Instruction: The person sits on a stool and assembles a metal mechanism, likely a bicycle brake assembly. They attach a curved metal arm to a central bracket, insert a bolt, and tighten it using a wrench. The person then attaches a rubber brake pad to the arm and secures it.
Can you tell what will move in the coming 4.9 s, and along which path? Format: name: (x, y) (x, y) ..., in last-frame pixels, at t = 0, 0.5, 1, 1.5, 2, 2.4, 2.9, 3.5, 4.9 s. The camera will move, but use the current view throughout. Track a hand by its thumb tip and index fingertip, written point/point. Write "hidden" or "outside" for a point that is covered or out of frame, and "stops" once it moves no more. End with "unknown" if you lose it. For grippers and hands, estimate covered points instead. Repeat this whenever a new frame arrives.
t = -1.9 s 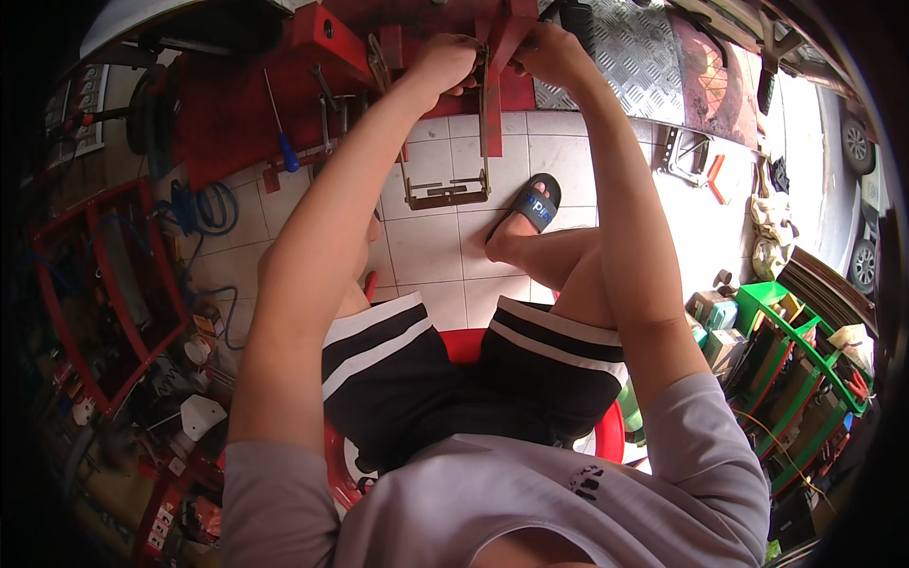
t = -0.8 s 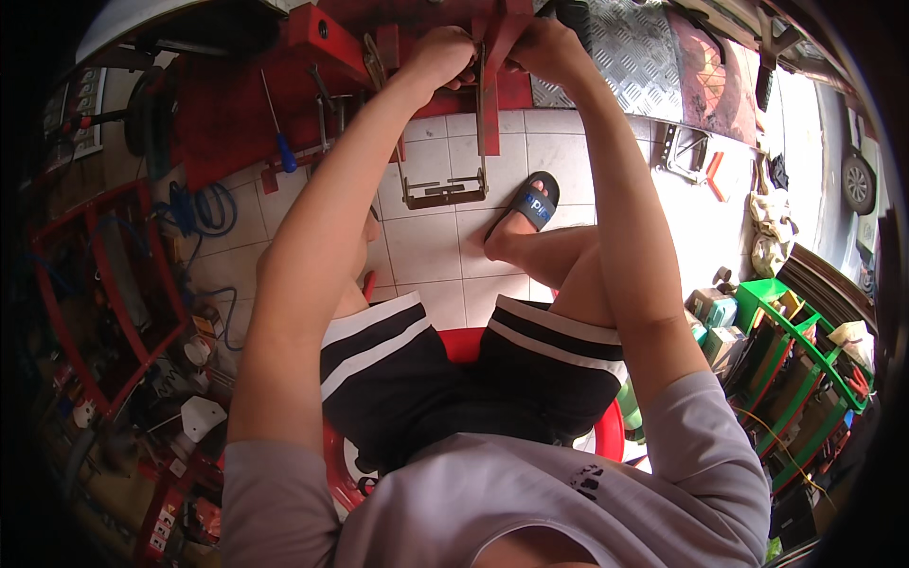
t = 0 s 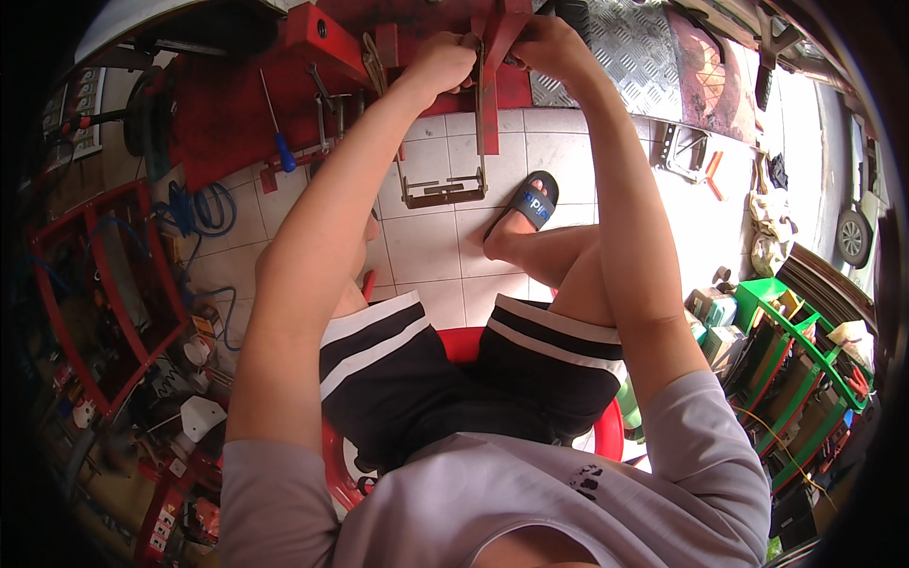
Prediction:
small steel bolt: hidden hidden hidden hidden (455, 46) (499, 77) hidden hidden (435, 74)
left hand: (482, 40)/(477, 63) (478, 34)/(475, 57) (477, 44)/(484, 47) (469, 41)/(468, 63) (444, 45)/(435, 61) (488, 73)/(474, 76) (464, 90)/(449, 95) (470, 109)/(471, 90) (434, 84)/(425, 66)
right hand: (512, 47)/(508, 43) (519, 48)/(504, 42) (515, 49)/(504, 42) (487, 67)/(493, 47) (500, 86)/(518, 79) (520, 72)/(519, 96) (460, 73)/(454, 97) (487, 106)/(471, 103) (444, 69)/(438, 82)

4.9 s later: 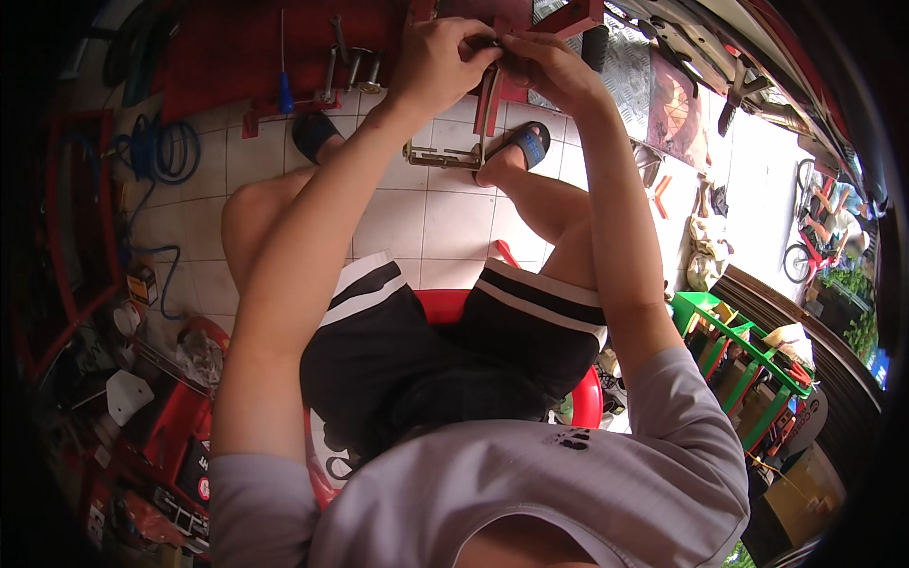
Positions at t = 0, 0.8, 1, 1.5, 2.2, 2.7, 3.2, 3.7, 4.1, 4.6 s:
left hand: (497, 49)/(491, 34) (453, 72)/(430, 70) (457, 73)/(434, 72) (461, 70)/(436, 74) (450, 77)/(449, 70) (429, 79)/(431, 72) (398, 18)/(397, 14) (393, 24)/(405, 19) (394, 10)/(406, 21) (390, 1)/(403, 23)
right hand: (507, 41)/(492, 51) (541, 85)/(537, 92) (543, 85)/(544, 94) (555, 75)/(557, 90) (574, 85)/(577, 95) (482, 76)/(477, 66) (458, 46)/(456, 40) (426, 42)/(429, 21) stops

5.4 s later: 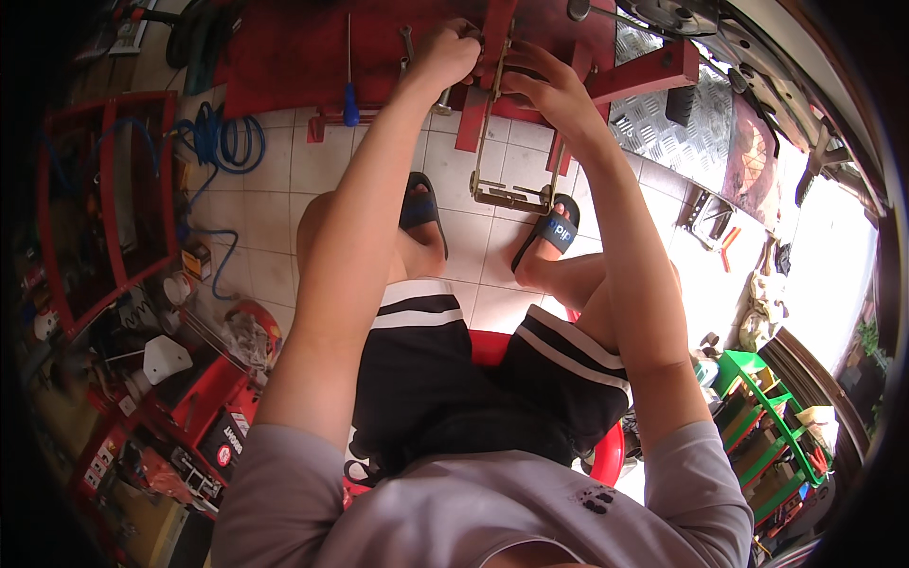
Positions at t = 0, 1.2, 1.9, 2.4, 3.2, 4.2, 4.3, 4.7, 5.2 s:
left hand: (474, 38)/(485, 42) (473, 36)/(478, 34) (463, 9)/(466, 20) (472, 35)/(469, 35) (472, 68)/(450, 85) (483, 54)/(491, 45) (478, 56)/(484, 43) (472, 63)/(476, 52) (467, 53)/(471, 50)
right hand: (508, 77)/(507, 46) (510, 79)/(511, 47) (509, 73)/(513, 40) (526, 67)/(517, 56) (639, 126)/(629, 136) (527, 107)/(521, 77) (512, 99)/(504, 66) (510, 107)/(507, 68) (504, 106)/(500, 65)

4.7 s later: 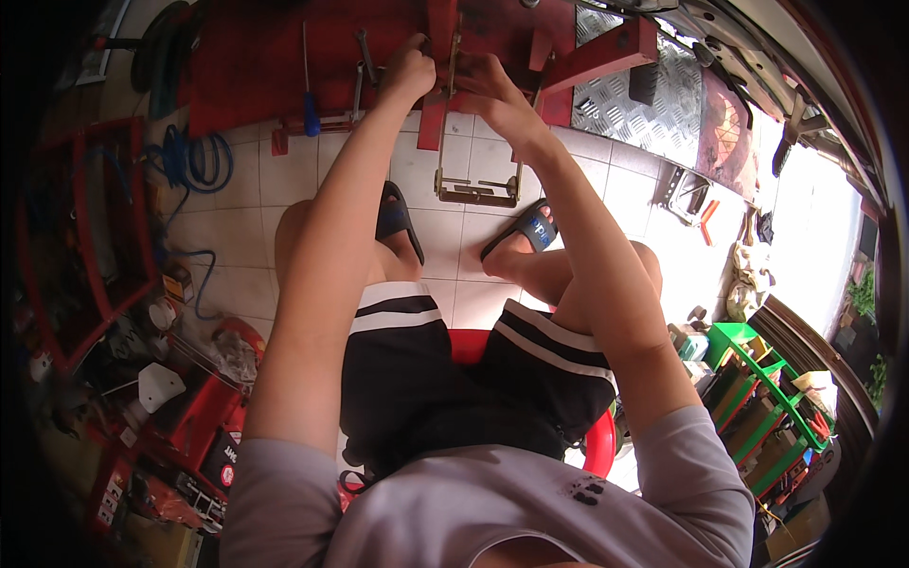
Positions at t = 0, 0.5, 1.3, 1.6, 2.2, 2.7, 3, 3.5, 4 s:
left hand: (426, 61)/(430, 49) (419, 52)/(424, 48) (417, 34)/(427, 54) (424, 47)/(437, 48) (433, 42)/(433, 51) (433, 44)/(434, 56) (435, 49)/(432, 53) (431, 39)/(434, 44) (432, 47)/(431, 58)
right hand: (464, 103)/(458, 63) (457, 103)/(451, 61) (469, 104)/(461, 60) (466, 104)/(459, 61) (467, 103)/(459, 59) (470, 103)/(461, 52) (471, 102)/(462, 49) (486, 84)/(484, 60) (488, 80)/(485, 62)

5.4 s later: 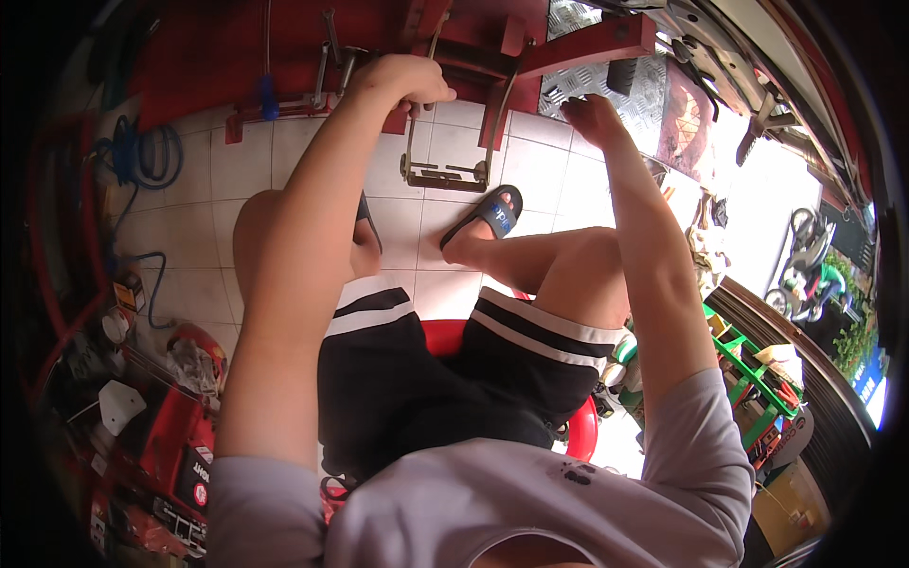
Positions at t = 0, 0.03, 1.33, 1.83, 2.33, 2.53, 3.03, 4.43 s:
U-shaped brass-colored metal bracket: (445, 175) (457, 174) (440, 171) (438, 162) (447, 179) (444, 191) (442, 222) (455, 210)
left hand: (444, 95)/(414, 108) (446, 96)/(419, 107) (431, 66)/(417, 71) (427, 63)/(407, 68) (429, 67)/(417, 77) (418, 76)/(412, 87) (420, 72)/(406, 99) (432, 84)/(420, 82)
right hand: (575, 94)/(563, 99) (581, 98)/(570, 102) (492, 115)/(485, 120) (482, 104)/(486, 101) (483, 110)/(492, 106) (485, 120)/(487, 119) (480, 144)/(479, 159) (446, 24)/(434, 16)

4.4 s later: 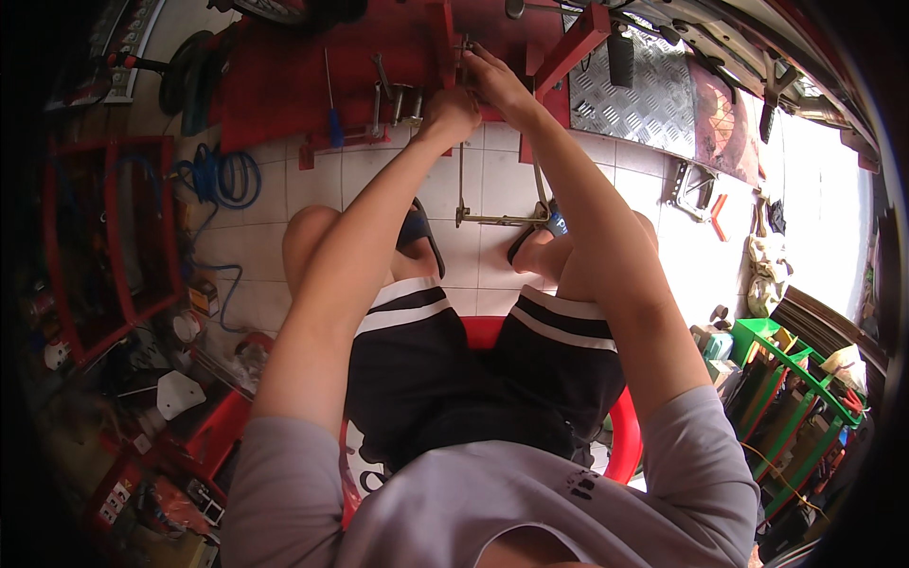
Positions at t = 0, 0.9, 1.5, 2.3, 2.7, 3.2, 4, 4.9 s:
left hand: (470, 108)/(461, 107) (483, 103)/(476, 112) (482, 107)/(473, 124) (480, 107)/(472, 122) (479, 104)/(470, 120) (480, 109)/(472, 124) stops
right hand: (467, 53)/(460, 48) (492, 50)/(478, 54) (484, 69)/(479, 63) (508, 54)/(494, 59) (479, 53)/(474, 60) (510, 65)/(509, 80) (597, 114)/(602, 127) (592, 109)/(590, 111)

